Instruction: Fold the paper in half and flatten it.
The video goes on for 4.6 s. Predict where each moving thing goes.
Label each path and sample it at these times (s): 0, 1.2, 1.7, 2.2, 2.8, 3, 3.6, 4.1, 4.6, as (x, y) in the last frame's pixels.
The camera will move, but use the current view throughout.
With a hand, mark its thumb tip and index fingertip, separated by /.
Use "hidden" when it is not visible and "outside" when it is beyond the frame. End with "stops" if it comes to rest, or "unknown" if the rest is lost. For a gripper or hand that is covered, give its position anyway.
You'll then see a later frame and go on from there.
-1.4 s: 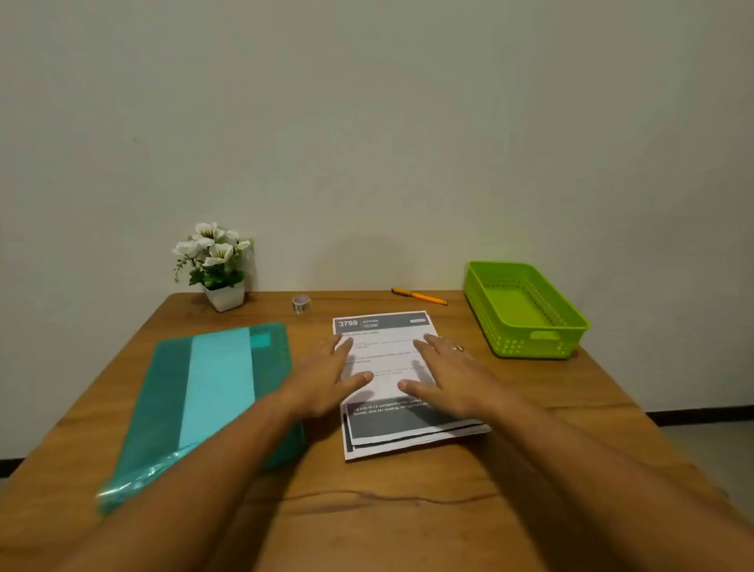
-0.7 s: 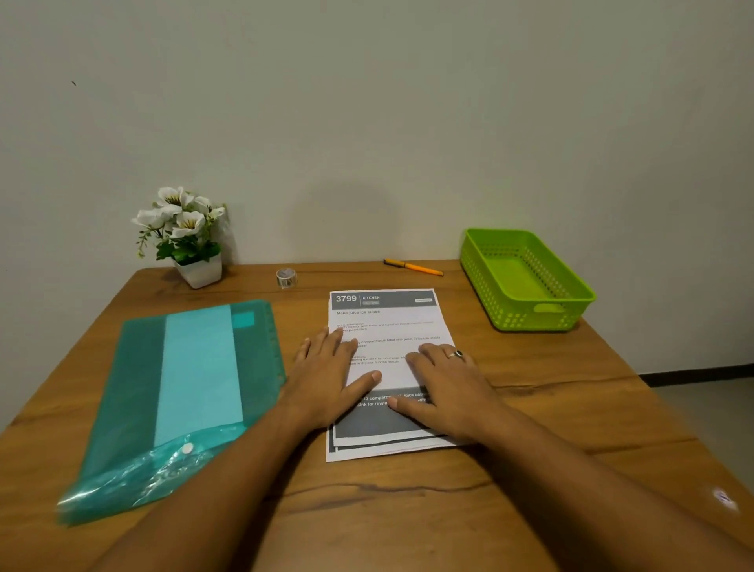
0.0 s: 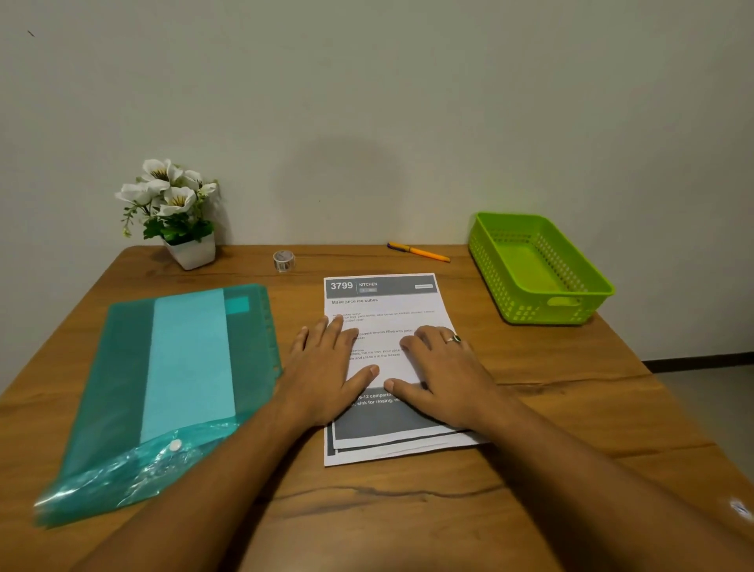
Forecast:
printed paper sheet numbered 3799: (386, 351) (376, 344) (385, 353) (392, 346) (393, 343) (393, 349) (386, 367) (396, 360) (380, 361)
left hand: (373, 362)/(355, 325) (367, 360)/(353, 321) (365, 324)/(353, 294) (364, 324)/(353, 294) (366, 322)/(340, 278) (357, 303)/(335, 246) (376, 332)/(374, 318) (368, 336)/(358, 305) (367, 336)/(361, 304)
right hand: (388, 378)/(403, 343) (379, 351)/(385, 305) (386, 331)/(402, 292) (402, 322)/(419, 286) (434, 282)/(429, 284) (432, 287)/(424, 288) (394, 341)/(402, 334) (421, 340)/(428, 311) (391, 338)/(400, 305)

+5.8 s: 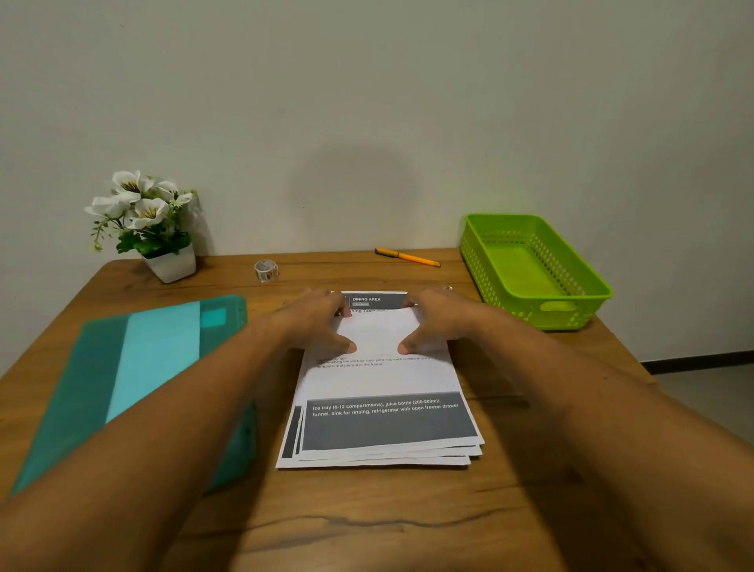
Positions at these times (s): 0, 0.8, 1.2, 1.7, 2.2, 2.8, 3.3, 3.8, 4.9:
printed paper sheet numbered 3799: (379, 375) (379, 389) (363, 397) (368, 374) (357, 390) (370, 369) (377, 363) (378, 376) (381, 366)
left hand: (354, 346)/(346, 315) (375, 375)/(366, 347) (359, 363)/(361, 329) (349, 356)/(336, 321) (354, 358)/(345, 321) (354, 365)/(342, 326) (348, 354)/(346, 322) (347, 365)/(360, 347) (361, 374)/(340, 337)
right hand: (400, 349)/(407, 315) (390, 368)/(395, 352) (367, 361)/(367, 338) (386, 361)/(401, 323) (362, 368)/(370, 330) (388, 365)/(404, 329) (404, 351)/(399, 317) (407, 358)/(399, 344) (405, 373)/(419, 333)

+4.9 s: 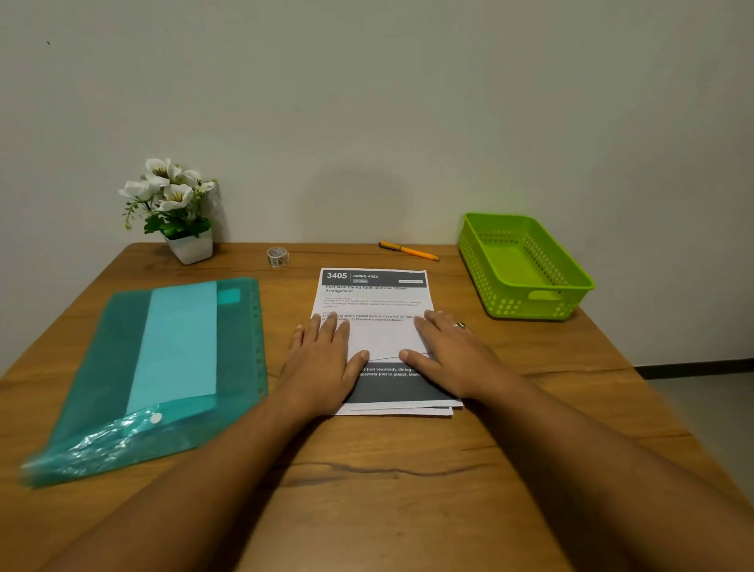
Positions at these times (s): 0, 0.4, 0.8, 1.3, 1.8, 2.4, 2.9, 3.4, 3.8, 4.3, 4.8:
printed paper sheet numbered 3799: (382, 342) (375, 342) (366, 338) (348, 335) (379, 333) (337, 330) (369, 335) (375, 334) (373, 334) (365, 308) (351, 299)
left hand: (364, 347)/(346, 316) (353, 350)/(336, 319) (338, 341)/(334, 314) (334, 338)/(332, 308) (370, 338)/(361, 305) (338, 332)/(333, 302) (339, 332)/(331, 302) (349, 343)/(330, 315) (345, 339)/(331, 313) (361, 283)/(360, 278) (325, 239)/(335, 248)
right hand: (403, 348)/(418, 316) (398, 345)/(414, 314) (389, 341)/(410, 313) (358, 341)/(366, 309) (390, 335)/(405, 305) (339, 332)/(343, 305) (401, 335)/(415, 304) (399, 339)/(421, 304) (398, 339)/(419, 303) (368, 283)/(370, 293) (360, 272)/(377, 297)

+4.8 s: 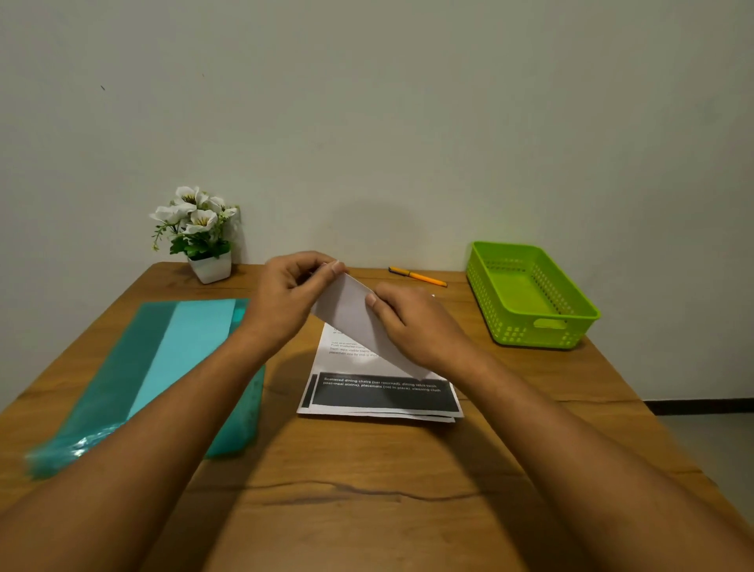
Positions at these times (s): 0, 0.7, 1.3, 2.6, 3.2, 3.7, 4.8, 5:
printed paper sheet numbered 3799: (360, 321) (372, 299) (375, 301) (366, 289) (379, 290) (372, 320) (360, 347) (356, 345)
left hand: (338, 264)/(347, 273) (319, 295)/(318, 285) (353, 260)/(343, 247) (328, 260)/(314, 244) (350, 251)/(343, 246) (355, 244)/(359, 249) (357, 353)/(355, 327) (355, 354)/(354, 326)
right hand: (370, 295)/(385, 320) (416, 259)/(410, 265) (387, 252)/(382, 261) (414, 249)/(403, 249) (402, 247)/(395, 253) (373, 266)/(369, 277) (372, 355)/(366, 336) (364, 359)/(359, 336)

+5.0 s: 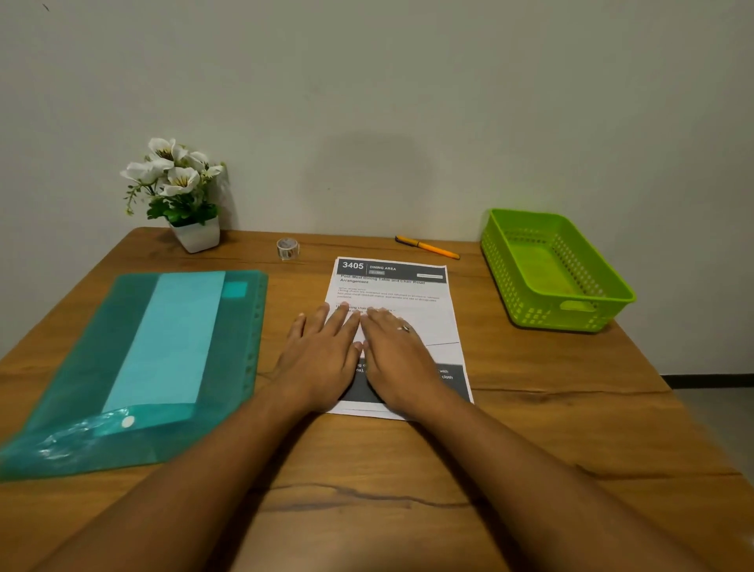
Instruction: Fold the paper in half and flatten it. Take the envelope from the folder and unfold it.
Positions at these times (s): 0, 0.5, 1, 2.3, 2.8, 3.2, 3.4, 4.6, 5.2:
printed paper sheet numbered 3799: (360, 333) (402, 334) (383, 329) (370, 343) stops
left hand: (359, 337)/(358, 305) (385, 334)/(371, 301) (351, 334)/(336, 299) (285, 335)/(277, 300) (101, 398)/(110, 410) (107, 463)/(117, 430) (110, 453)/(124, 410) (116, 427)/(111, 408) (120, 433)/(121, 406)
right hand: (369, 343)/(362, 316) (424, 330)/(432, 302) (424, 330)/(432, 304) (347, 334)/(359, 296) (144, 405)/(168, 410) (143, 445)/(163, 409) (142, 454)/(158, 411) (159, 417)/(159, 406) (155, 409)/(163, 414)

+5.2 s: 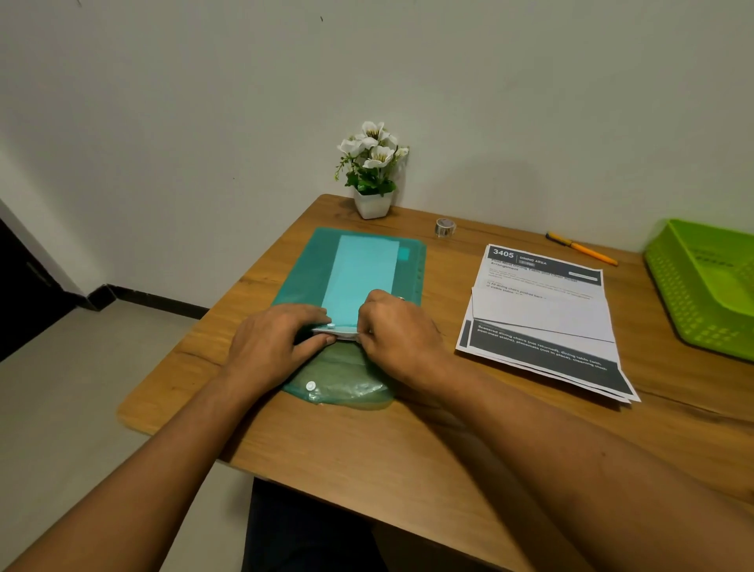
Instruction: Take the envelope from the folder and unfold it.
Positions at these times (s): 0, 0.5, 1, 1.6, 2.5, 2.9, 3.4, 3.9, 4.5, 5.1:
green plastic snap folder: (350, 295) (349, 297) (349, 297) (350, 296) (368, 287) stops
long white envelope: (358, 284) (358, 290) (360, 289) (358, 296) (491, 182) (494, 218) (485, 262) (492, 268) (489, 267) (467, 255)
left hand: (332, 333)/(328, 317) (328, 330)/(329, 318) (340, 339)/(328, 314) (348, 348)/(331, 321) (427, 240)/(428, 191) (501, 245)/(514, 233) (464, 275)/(483, 260) (534, 328)/(531, 297) (515, 306)/(509, 315) (496, 295)/(490, 302)
right hand: (358, 323)/(361, 328) (371, 339)/(344, 311) (356, 320)/(356, 328) (373, 333)/(365, 336) (567, 164)/(551, 156) (578, 271)/(582, 247) (551, 303)/(549, 293) (549, 310)/(547, 296) (541, 326)/(542, 288) (536, 334)/(545, 297)

